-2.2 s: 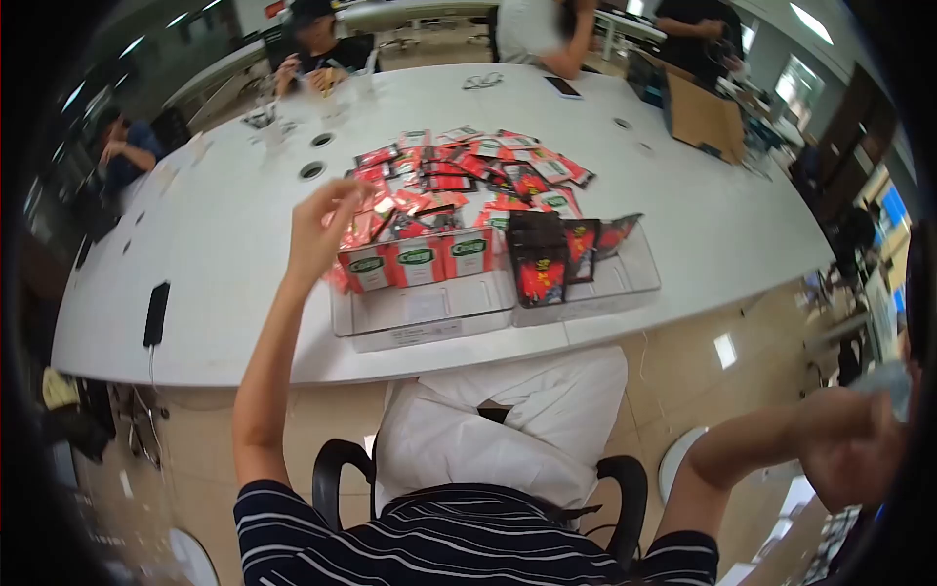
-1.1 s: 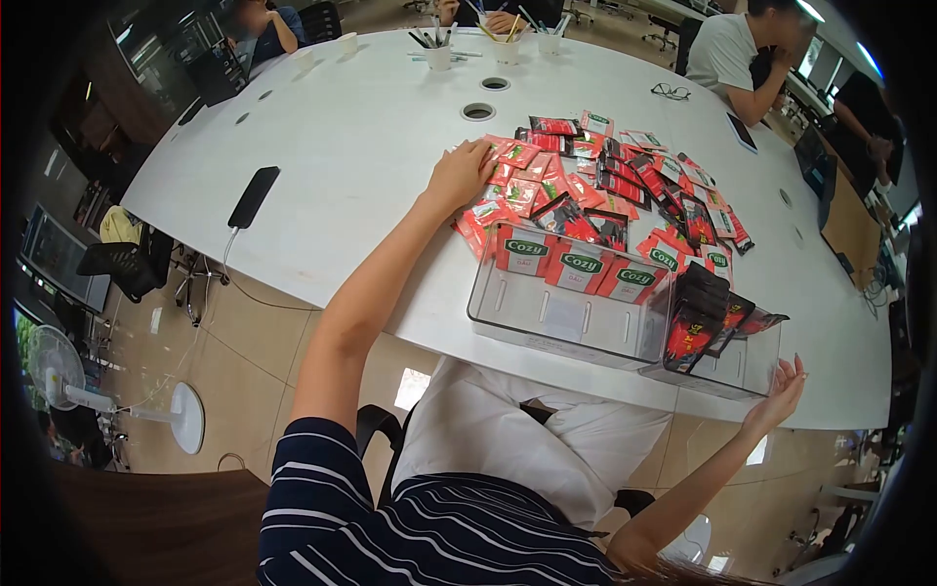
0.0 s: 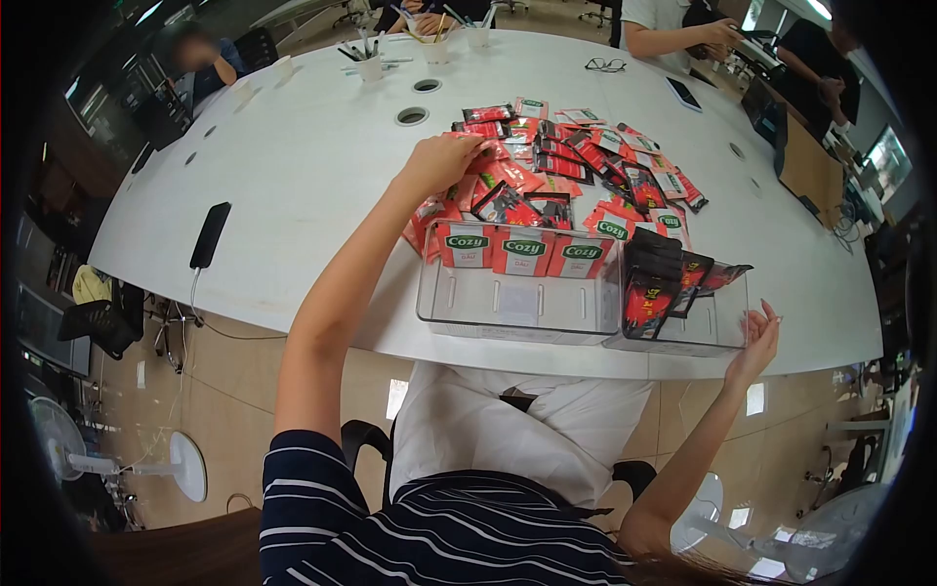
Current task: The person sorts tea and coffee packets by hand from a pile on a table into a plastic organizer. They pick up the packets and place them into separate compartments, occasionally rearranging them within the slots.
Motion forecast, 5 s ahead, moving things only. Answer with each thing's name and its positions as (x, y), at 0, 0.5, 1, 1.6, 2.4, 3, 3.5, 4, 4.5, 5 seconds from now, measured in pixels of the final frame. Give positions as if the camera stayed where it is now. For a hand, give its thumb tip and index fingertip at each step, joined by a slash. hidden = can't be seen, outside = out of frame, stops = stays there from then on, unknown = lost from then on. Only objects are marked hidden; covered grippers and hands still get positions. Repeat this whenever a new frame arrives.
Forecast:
pink Cozy tea packet: hidden (420, 119) (507, 347) (469, 254) (460, 252) stops
pink Cozy tea packet: hidden (394, 134) (469, 368) (361, 264) (374, 264) (378, 268) (520, 267) (516, 261) (518, 254) (522, 251)
pink Cozy tea packet: hidden (406, 171) (496, 395) (397, 294) (405, 305) (391, 305) (375, 286) (368, 254) (368, 248) (424, 299)
left hand: (478, 152)/(480, 139) (384, 137)/(392, 128) (465, 365)/(451, 326) (341, 277)/(344, 249) (354, 274)/(362, 252) (370, 281)/(365, 263) (328, 277)/(344, 256) (351, 270)/(347, 257) (355, 272)/(348, 259) (406, 296)/(397, 284)
right hand: (778, 317)/(764, 301) (785, 353)/(778, 331) (502, 371)/(532, 348) (487, 283)/(493, 269) (466, 252)/(466, 203) (412, 271)/(423, 257) (524, 247)/(523, 234) (522, 269)/(515, 238) (524, 262)/(521, 218) (446, 308)/(436, 283)

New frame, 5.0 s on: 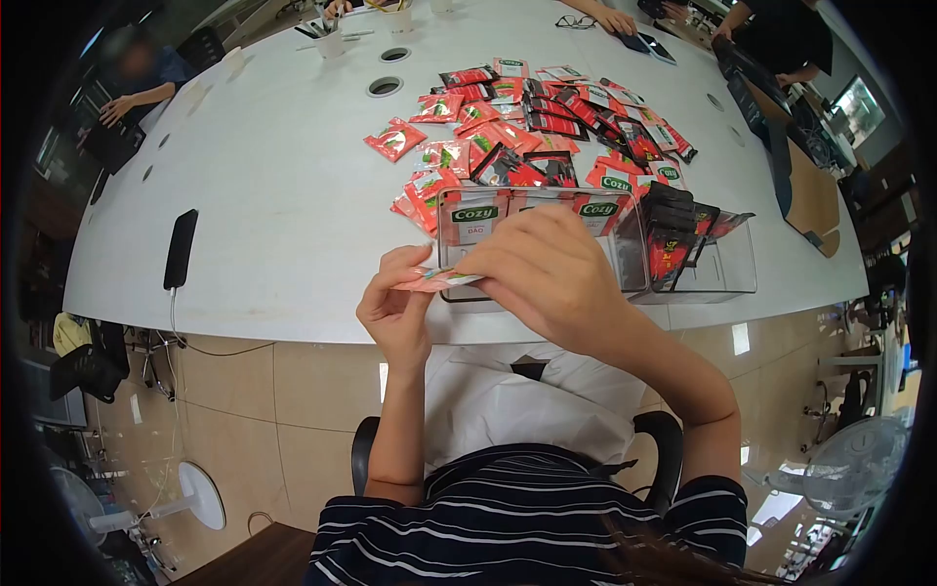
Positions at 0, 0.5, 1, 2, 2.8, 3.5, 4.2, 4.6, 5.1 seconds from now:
pink Cozy tea packet: (439, 278) (595, 216) stops
red Cozy tea packet: hidden hidden hidden hidden hidden hidden (463, 71) (412, 74) (485, 283)
red Cozy tea packet: hidden hidden hidden hidden hidden hidden hidden (381, 85) (430, 301)
red Cozy tea packet: hidden hidden hidden hidden hidden hidden hidden (350, 66) (363, 279)
left hand: (426, 278)/(415, 266) (426, 257)/(419, 241) (420, 258)/(407, 238) (411, 234)/(409, 220) (474, 158)/(466, 115) (485, 148)/(494, 115) (453, 88)/(450, 76) (372, 81)/(367, 82) (412, 308)/(370, 272)
right hand: (487, 286)/(477, 259) (619, 241)/(625, 223) (606, 219)/(616, 166) (787, 266)/(764, 250) (777, 271)/(754, 256) (773, 270)/(755, 257) (768, 269)/(753, 258) (770, 274)/(755, 262) (613, 310)/(620, 288)

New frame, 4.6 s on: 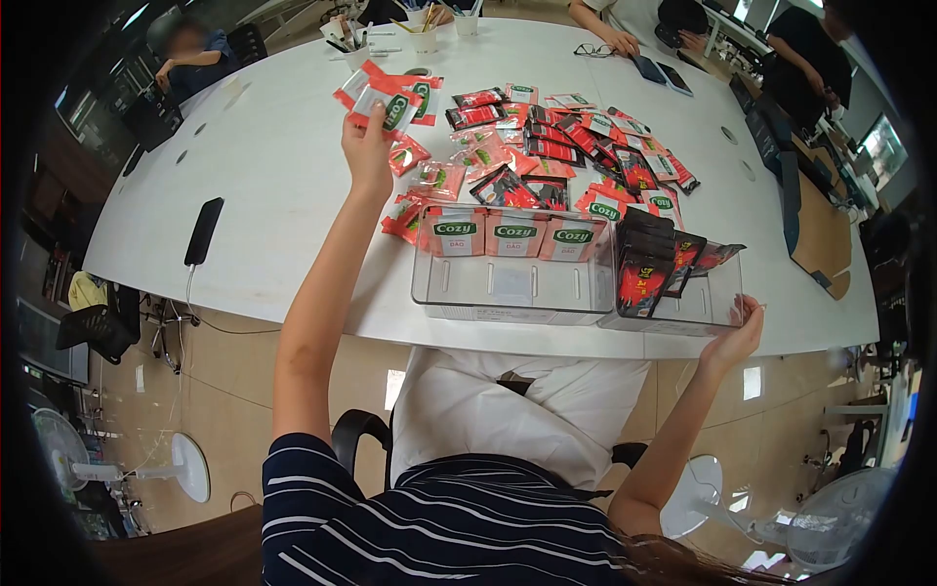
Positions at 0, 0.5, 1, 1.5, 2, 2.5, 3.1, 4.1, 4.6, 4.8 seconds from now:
red Cozy tea packet: (416, 98) (452, 290) (488, 240) (451, 239) stops
red Cozy tea packet: (387, 107) (398, 299) (351, 263) (368, 256) (385, 258) (412, 223) (509, 242) stops
red Cozy tea packet: (360, 88) (343, 274) (310, 256) (334, 234) (343, 244) (360, 254) (366, 254) (364, 252) (452, 303) (506, 292)
left hand: (378, 103)/(376, 103) (379, 302)/(350, 269) (331, 267)/(324, 247) (344, 254)/(351, 238) (362, 256)/(352, 238) (347, 259)/(357, 247) (356, 259)/(365, 248) (358, 260)/(364, 250) (462, 315)/(440, 289) (470, 314)/(468, 293)
right hand: (760, 310)/(746, 297) (548, 323)/(558, 303) (503, 256)/(513, 241) (457, 240)/(454, 219) (436, 234)/(445, 199) (432, 231)/(448, 218) (512, 239)/(508, 219) (517, 235)/(529, 189) (504, 330)/(509, 289) (560, 316)/(564, 282)

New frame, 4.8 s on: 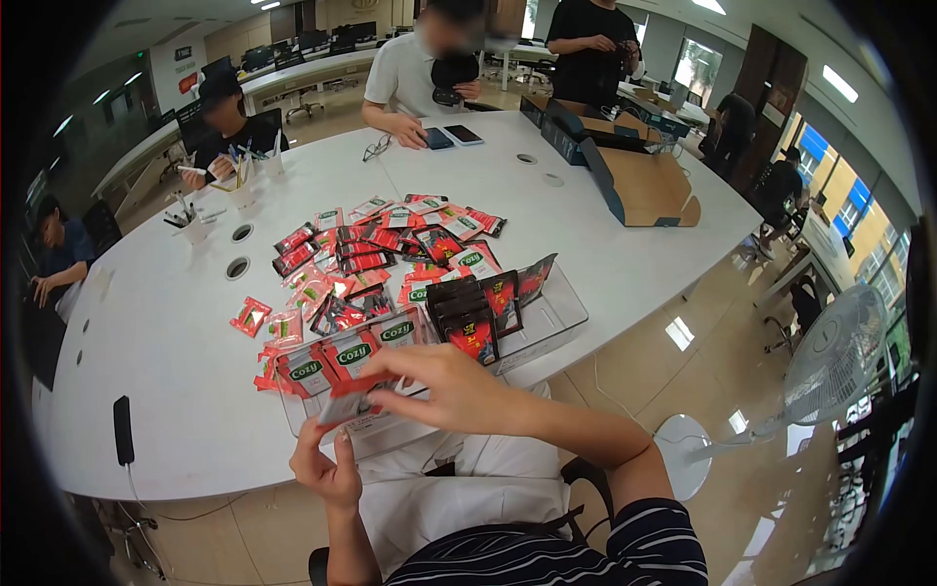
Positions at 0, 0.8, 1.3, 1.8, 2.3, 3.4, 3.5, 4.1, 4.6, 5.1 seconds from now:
red Cozy tea packet: (348, 401) (402, 338) (388, 343) (396, 326) (401, 338) stops
black and red G7 coffee packet: hidden hidden hidden hidden hidden hidden hidden (309, 205) (456, 406) (532, 327)
black and red G7 coffee packet: hidden hidden hidden hidden hidden hidden hidden (282, 237) (422, 441) (282, 458)
black and red G7 coffee packet: hidden hidden hidden hidden hidden hidden hidden (295, 217) (434, 417) (247, 458)
left hand: (334, 429)/(322, 414) (285, 404)/(270, 377) (285, 404)/(271, 377) (285, 406)/(271, 377) (286, 407)/(271, 379) (364, 272)/(364, 227) (356, 263)/(360, 225) (286, 251)/(281, 235) (435, 449)/(436, 434) (281, 451)/(258, 439)
right hand: (379, 404)/(370, 377) (397, 339)/(399, 324) (365, 363)/(369, 341) (361, 386)/(370, 365) (482, 302)/(464, 295) (632, 291)/(597, 281) (630, 291)/(597, 280) (625, 294)/(601, 285) (499, 401)/(492, 386) (551, 333)/(559, 314)

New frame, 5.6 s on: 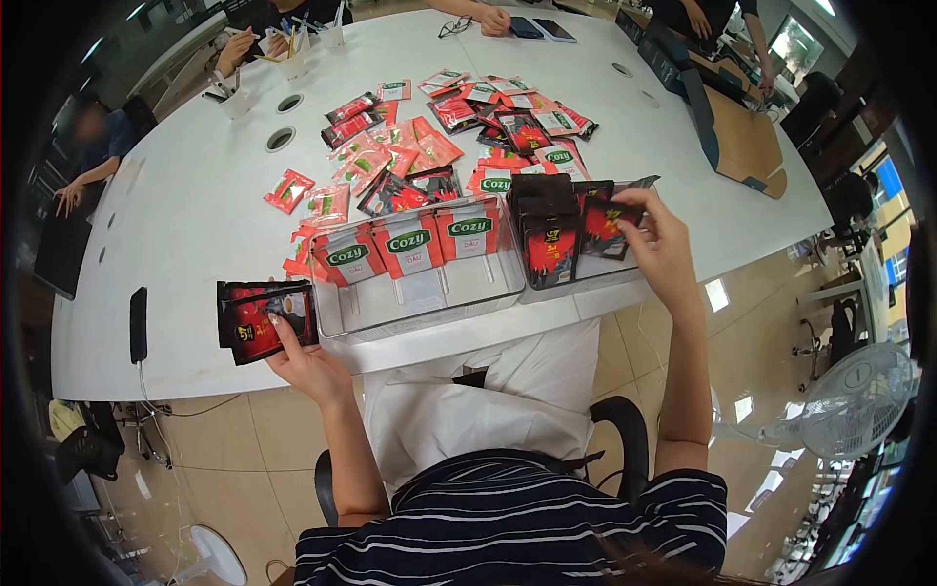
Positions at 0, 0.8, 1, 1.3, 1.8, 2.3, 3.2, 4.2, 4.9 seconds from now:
black and red G7 coffee packet: (608, 229) (595, 203) (595, 202) (592, 201) (589, 216) (592, 215) hidden hidden hidden
black and red G7 coffee packet: (272, 325) (272, 324) (271, 324) (270, 328) (345, 336) (506, 317) (580, 245) (549, 249) (546, 244)
black and red G7 coffee packet: (242, 303) (239, 302) (238, 302) (236, 309) (319, 309) (435, 308) (479, 319) stops
left hand: (270, 321)/(268, 307) (270, 318)/(268, 304) (271, 319)/(268, 304) (268, 323)/(262, 311) (352, 342)/(322, 315) (457, 340)/(445, 304) (463, 330)/(459, 313) stops
right hand: (626, 224)/(620, 200) (592, 233)/(582, 161) (591, 228)/(577, 163) (592, 226)/(574, 157) (594, 237)/(591, 188) (505, 322)/(526, 300) (592, 232)/(599, 196) (552, 278)/(527, 161) (549, 280)/(520, 163)

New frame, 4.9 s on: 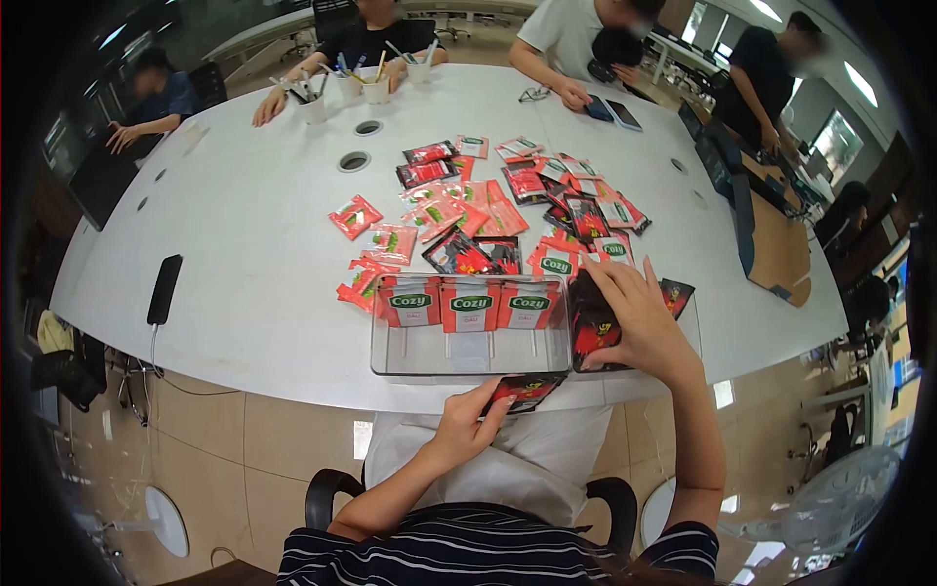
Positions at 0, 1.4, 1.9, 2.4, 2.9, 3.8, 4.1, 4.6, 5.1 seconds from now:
black and red G7 coffee packet: (524, 393) (630, 339) (642, 335) (639, 328) (639, 308) (638, 319) stops
left hand: (509, 401)/(509, 378) (520, 403)/(527, 378) (521, 401)/(528, 379) (523, 405)/(532, 381) (523, 404)/(533, 382) (525, 408)/(534, 382) (526, 406)/(534, 382) (506, 410)/(509, 401) (505, 407)/(511, 393)
right hand: (591, 365)/(593, 258) (615, 340)/(627, 318) (648, 344)/(649, 300) (635, 351)/(639, 270) (633, 327)/(639, 278) (655, 326)/(668, 281) (555, 402)/(572, 358) (494, 385)/(497, 361) (500, 381)/(495, 365)

